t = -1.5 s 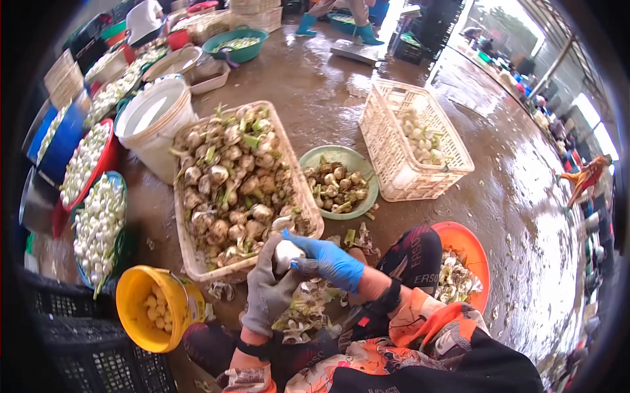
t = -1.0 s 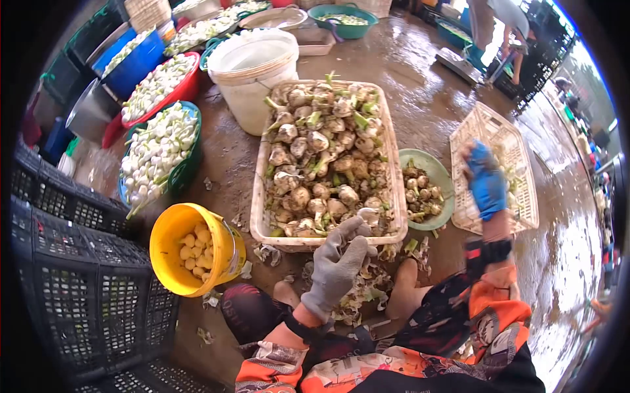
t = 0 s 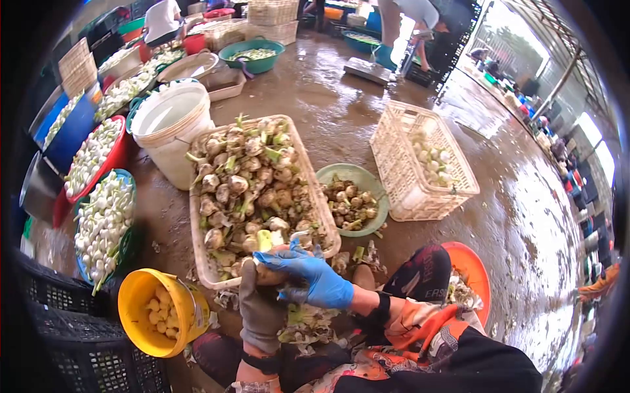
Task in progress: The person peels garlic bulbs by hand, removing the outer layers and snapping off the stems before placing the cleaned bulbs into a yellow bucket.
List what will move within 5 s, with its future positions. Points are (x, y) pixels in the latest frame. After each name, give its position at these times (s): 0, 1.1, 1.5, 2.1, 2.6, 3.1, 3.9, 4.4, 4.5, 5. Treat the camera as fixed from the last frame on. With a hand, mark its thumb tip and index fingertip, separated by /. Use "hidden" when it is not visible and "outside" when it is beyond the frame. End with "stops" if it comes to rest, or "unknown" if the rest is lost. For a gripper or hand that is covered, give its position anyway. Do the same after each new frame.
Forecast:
garlic bulb: (268, 263) (287, 278) (274, 275) (273, 278) (273, 277) (244, 281) (435, 146) hidden hidden hidden
garlic bulb: hidden hidden hidden hidden hidden hidden hidden hidden (246, 246) (259, 266)
left hand: (251, 269)/(268, 249) (280, 282)/(290, 261) (256, 271)/(268, 259) (275, 269)/(266, 258) (250, 263)/(278, 259) (226, 269)/(250, 255) (306, 273)/(309, 268) (244, 258)/(235, 247) (250, 262)/(218, 252) (274, 277)/(249, 251)
right hand: (279, 296)/(261, 255) (311, 246)/(306, 235) (313, 256)/(303, 249) (293, 283)/(273, 264) (293, 290)/(288, 286) (358, 249)/(338, 239) (406, 153)/(398, 151) (250, 228)/(245, 230) (240, 236)/(235, 236) (265, 256)/(262, 249)

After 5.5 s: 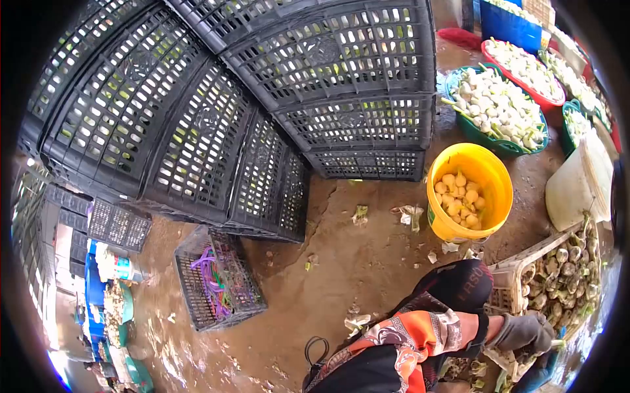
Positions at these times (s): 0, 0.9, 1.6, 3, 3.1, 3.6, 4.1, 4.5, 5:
garlic bulb: (544, 344) (545, 332) (537, 338) (528, 330) (529, 331) (527, 342) (521, 353) (516, 362) (519, 356)
garlic bulb: hidden hidden hidden hidden hidden (544, 333) (536, 353) (533, 357) (528, 359)
left hand: (544, 345)/(548, 345) (559, 310)/(561, 320) (549, 337)/(557, 323) (543, 316)/(544, 312) (544, 320)/(546, 312) (548, 327)/(544, 334) (526, 363)/(555, 344) (528, 370)/(544, 351) (534, 363)/(537, 354)
right hand: (547, 348)/(554, 343) (511, 371)/(520, 362) (534, 346)/(536, 344) (545, 316)/(556, 307) (537, 297)/(541, 300) (538, 336)/(553, 326) (543, 356)/(547, 347) (540, 362)/(549, 355) (533, 374)/(544, 369)

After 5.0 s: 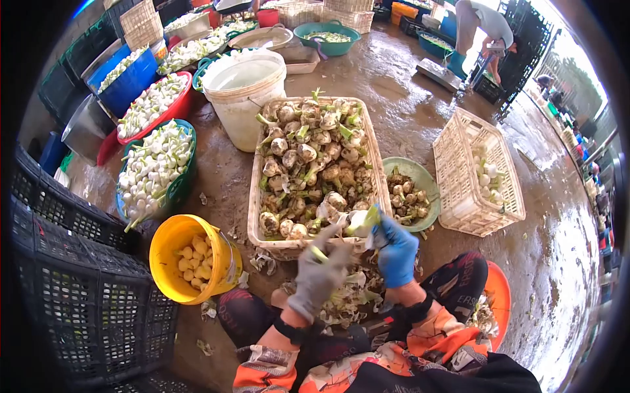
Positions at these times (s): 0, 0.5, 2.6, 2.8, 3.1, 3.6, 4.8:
garlic bulb: (330, 267) (326, 266) (341, 271) (328, 257) (336, 267) (171, 241) hidden
garlic bulb: (341, 251) (343, 236) (416, 219) (500, 160) hidden hidden hidden
left hand: (347, 245)/(345, 232) (324, 235)/(335, 232) (358, 261)/(354, 232) (336, 240)/(336, 216) (324, 233)/(342, 219) (160, 236)/(173, 225) (288, 226)/(289, 218)
right hand: (372, 232)/(372, 215) (385, 236)/(383, 226) (415, 218)/(408, 207) (502, 167)/(493, 165) (360, 247)/(358, 216) (335, 227)/(326, 192) (319, 213)/(312, 210)

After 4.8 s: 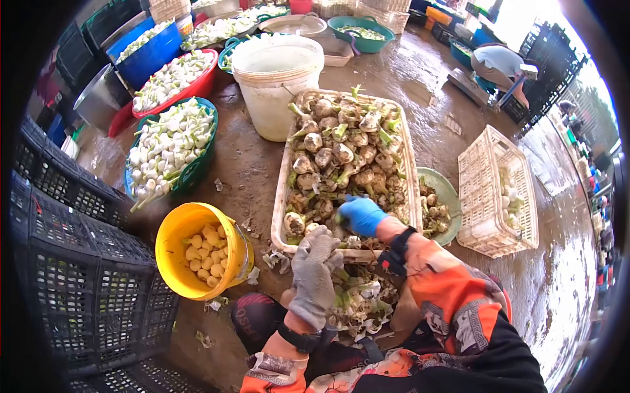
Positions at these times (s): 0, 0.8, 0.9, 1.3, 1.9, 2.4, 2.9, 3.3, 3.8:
garlic bulb: (344, 218) (363, 259) (360, 260) (369, 266) (360, 262) (378, 257) (361, 271) (368, 259) (352, 275)
left hand: (324, 236)/(323, 226) (379, 268)/(361, 231) (375, 271)/(361, 232) (352, 251)/(383, 237) (355, 255)/(367, 236) (374, 266)/(368, 242) (342, 253)/(366, 234) (371, 256)/(369, 230) (340, 245)/(366, 227)
right hand: (349, 220)/(342, 216) (373, 244)/(371, 221) (373, 249)/(374, 224) (389, 245)/(381, 228) (380, 254)/(379, 232) (391, 252)/(396, 236) (388, 275)/(385, 258) (372, 271)/(376, 261) (399, 260)/(387, 261)

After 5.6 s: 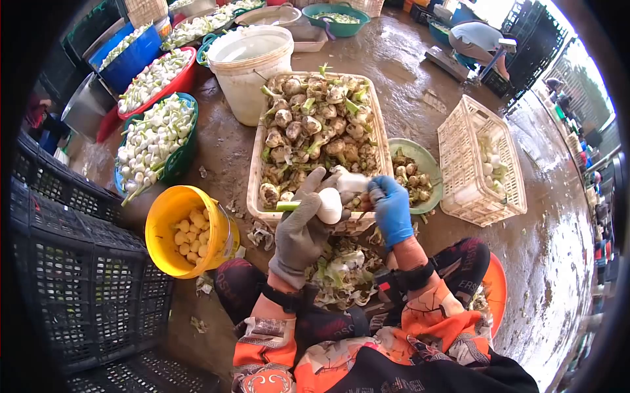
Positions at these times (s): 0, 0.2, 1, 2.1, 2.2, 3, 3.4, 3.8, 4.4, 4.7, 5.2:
garlic bulb: (328, 206) (311, 203) (495, 157) hidden hidden hidden hidden hidden hidden hidden hidden
garlic bulb: hidden hidden hidden (329, 198) (328, 201) (345, 208) (324, 211) (312, 198) (312, 201) (303, 209) (299, 210)
left hand: (311, 194)/(324, 174) (288, 192)/(309, 166) (343, 194)/(351, 191) (344, 198)/(321, 173) (349, 204)/(318, 170) (319, 192)/(340, 191) (334, 209)/(325, 190) (320, 208)/(296, 181) (310, 198)/(309, 180) (286, 193)/(300, 176) (281, 195)/(301, 184)
right hand: (368, 183)/(364, 187) (362, 244)/(356, 242) (499, 150)/(492, 149) (346, 183)/(346, 164) (336, 187)/(342, 171) (369, 196)/(367, 179) (353, 203)/(349, 191) (335, 215)/(334, 186) (331, 209)/(330, 192) (350, 205)/(348, 206) (339, 218)/(339, 198)

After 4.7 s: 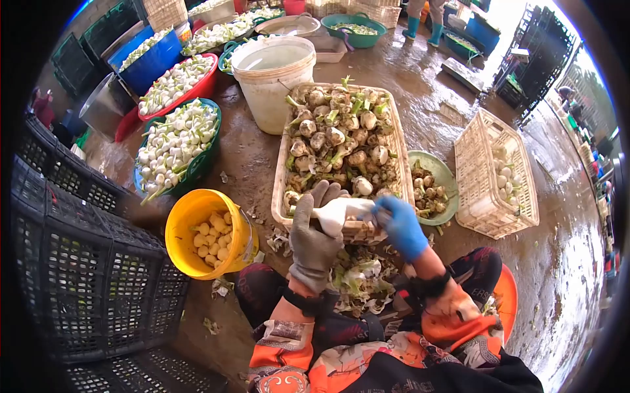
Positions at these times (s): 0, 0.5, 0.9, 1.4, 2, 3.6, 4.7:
garlic bulb: (330, 216) (325, 217) (316, 213) (425, 202) hidden hidden hidden
garlic bulb: hidden hidden hidden hidden (381, 140) (348, 224) (335, 218)
left hand: (315, 200)/(328, 185) (308, 202)/(327, 193) (292, 198)/(310, 189) (376, 216)/(370, 200) (349, 201)/(356, 201) (353, 210)/(357, 202) (315, 201)/(336, 189)
right hand: (374, 213)/(372, 214) (363, 225)/(363, 207) (378, 240)/(374, 232) (447, 192)/(430, 184) (376, 159)/(372, 145) (362, 223)/(360, 209) (418, 189)/(408, 189)

